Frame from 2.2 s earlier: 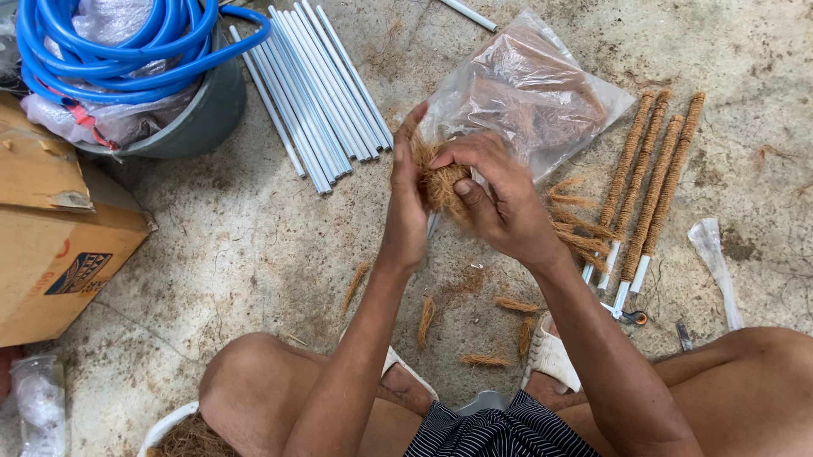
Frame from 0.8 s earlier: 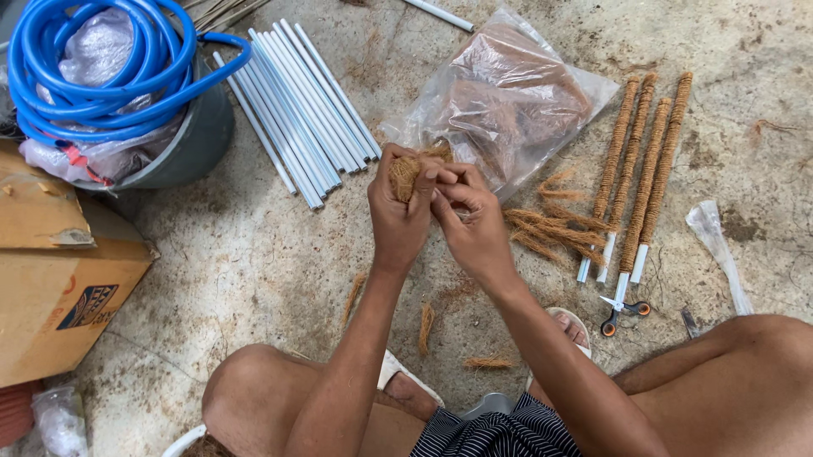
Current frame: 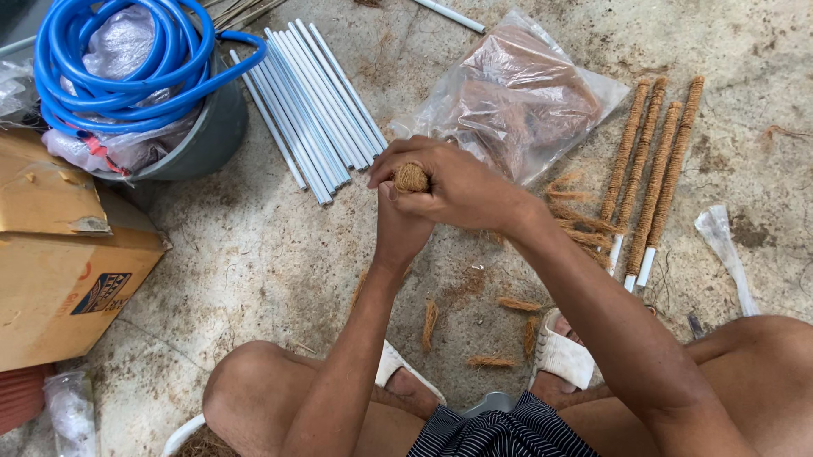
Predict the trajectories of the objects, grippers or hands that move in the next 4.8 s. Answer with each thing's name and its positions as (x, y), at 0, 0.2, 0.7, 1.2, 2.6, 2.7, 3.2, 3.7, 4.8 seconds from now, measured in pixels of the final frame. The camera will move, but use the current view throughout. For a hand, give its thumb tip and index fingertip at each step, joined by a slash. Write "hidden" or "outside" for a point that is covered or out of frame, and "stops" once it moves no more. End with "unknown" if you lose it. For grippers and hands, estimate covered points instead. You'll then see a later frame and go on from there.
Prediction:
white pipe wrapped in coconut fiber: (410, 183) (412, 184) (420, 194) (432, 185) (406, 195) (406, 207) (356, 193) (375, 198) (347, 186)
left hand: (448, 194)/(437, 176) (452, 194)/(441, 179) (450, 198)/(448, 182) (464, 208)/(458, 193) (421, 185)/(428, 174) (438, 182)/(443, 177) (390, 153)/(409, 174) (393, 153)/(406, 173) (375, 145)/(386, 164)
right hand: (390, 204)/(378, 183) (381, 198)/(379, 184) (403, 238)/(396, 226) (406, 213)/(403, 216) (391, 202)/(389, 199) (375, 204)/(375, 204) (334, 211)/(333, 198) (362, 207)/(361, 199) (337, 204)/(334, 171)

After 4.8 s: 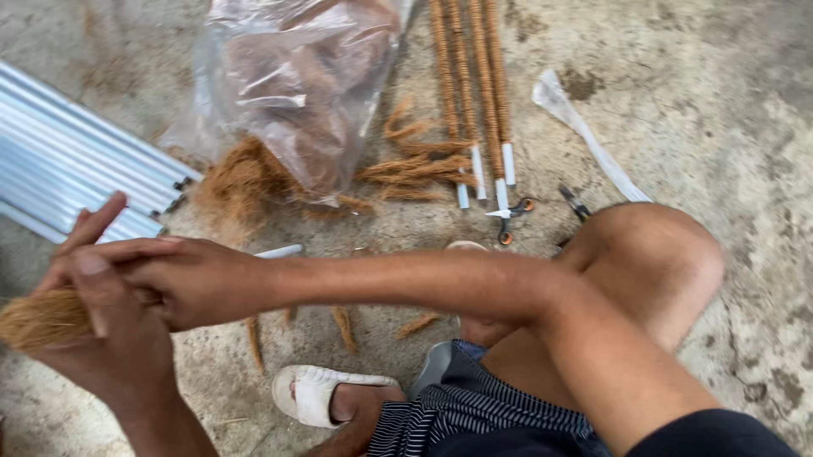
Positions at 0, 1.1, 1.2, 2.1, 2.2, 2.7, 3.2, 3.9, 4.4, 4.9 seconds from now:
white pipe wrapped in coconut fiber: (108, 305) (176, 240) (185, 228) (193, 367) outside (135, 438) (148, 393) (176, 287) (187, 248) (253, 433)
black thread spool: hidden (567, 237) (572, 237) outside outside (268, 415) (227, 390) (190, 190) (220, 226) (339, 373)
left hand: (85, 252)/(137, 254) (118, 205)/(151, 253) (118, 185)/(150, 237) (250, 346)/(230, 386) (184, 404)/outside (200, 400)/(197, 440) (217, 361)/(231, 378) (206, 178)/(203, 182) (232, 231)/(218, 210) (324, 428)/(325, 387)
right hand: (126, 317)/(86, 278) (565, 252)/(569, 232) (567, 244)/(571, 229) outside outside outside/(229, 407) outside/(201, 378) (257, 303)/(254, 288) (387, 455)/(367, 436) (366, 433)/(343, 423)

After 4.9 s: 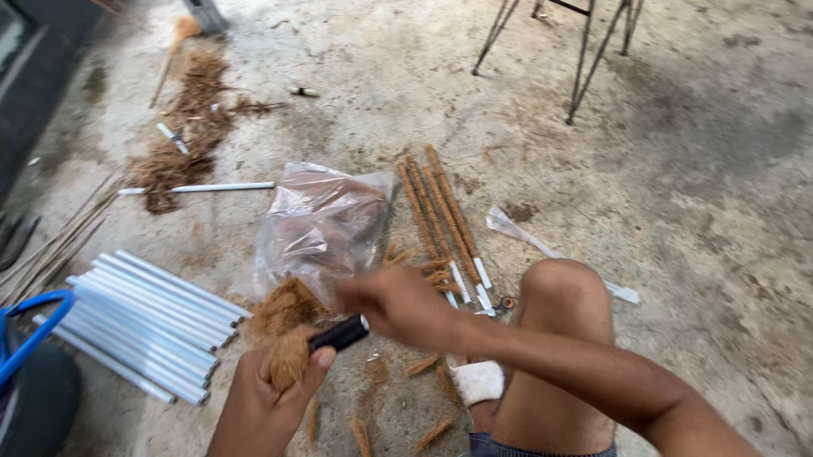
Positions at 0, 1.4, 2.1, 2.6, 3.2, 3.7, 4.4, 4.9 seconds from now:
white pipe wrapped in coconut fiber: (288, 362) (262, 383) (287, 384) (278, 374) (258, 353) (258, 349) (272, 339) (294, 334)
black thread spool: (339, 334) (304, 346) (336, 353) (319, 338) (296, 313) (294, 309) (308, 308) (336, 284)
left hand: (328, 354)/(331, 351) (301, 372)/(293, 364) (322, 372)/(317, 361) (311, 369)/(311, 341) (291, 341)/(273, 312) (287, 338)/(277, 311) (303, 326)/(308, 321) (324, 322)/(318, 348)
right hand: (347, 322)/(337, 321) (346, 371)/(334, 371) (330, 314)/(333, 330) (315, 396)/(323, 401) outside/(364, 447) (364, 429)/(372, 409) (322, 308)/(304, 305) (328, 276)/(323, 301)

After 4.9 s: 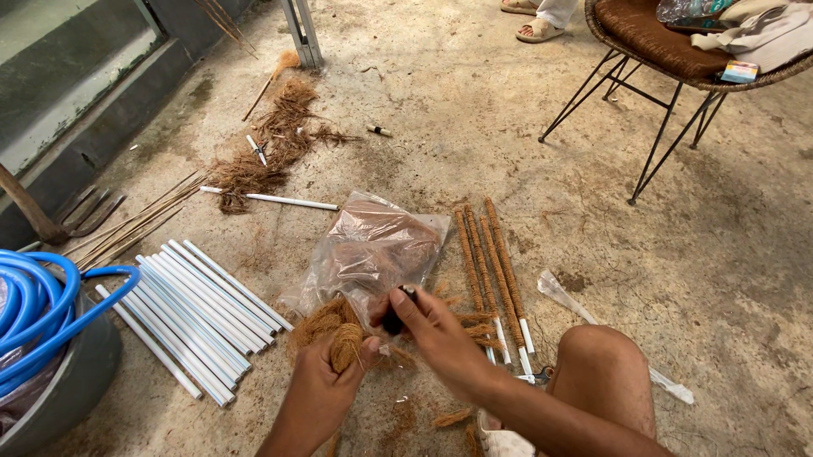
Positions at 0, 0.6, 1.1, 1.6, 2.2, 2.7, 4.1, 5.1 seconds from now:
white pipe wrapped in coconut fiber: (344, 350) (353, 355) (352, 381) (319, 409) (313, 417) (306, 430) (311, 427) (320, 335)
black thread spool: (398, 311) (404, 393) (380, 378) (378, 340) (319, 335) (304, 324) (299, 304) (404, 316)
left hand: (375, 345)/(362, 369) (371, 361)/(356, 380) (376, 386)/(376, 380) (391, 371)/(378, 381) (393, 373)/(382, 377) (421, 399)/(378, 375) (421, 372)/(406, 369) (356, 332)/(333, 358)
right hand: (395, 302)/(381, 325) (402, 416)/(407, 392) (379, 403)/(367, 396) (378, 370)/(383, 369) (312, 363)/(330, 365) (293, 345)/(304, 355) (282, 293)/(284, 309) (399, 336)/(403, 337)

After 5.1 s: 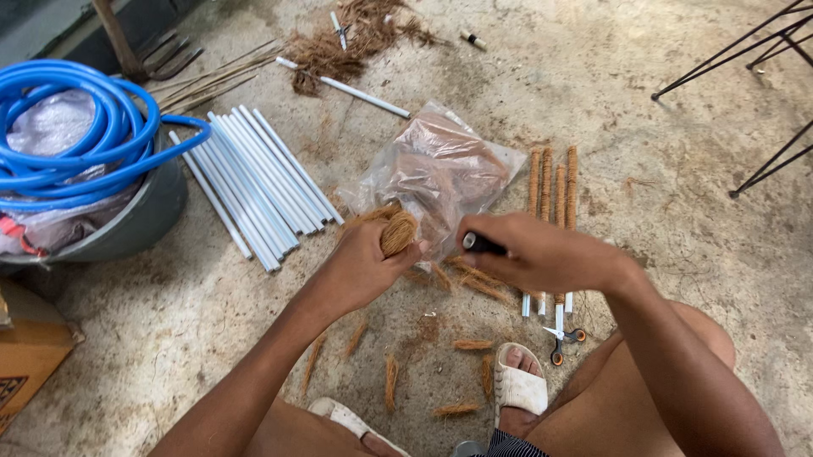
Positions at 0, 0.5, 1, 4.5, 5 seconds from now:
black thread spool: (483, 242) (446, 256) (447, 246) hidden hidden
right hand: (473, 261)/(475, 263) (434, 273)/(437, 247) (435, 267)/(442, 260) unknown

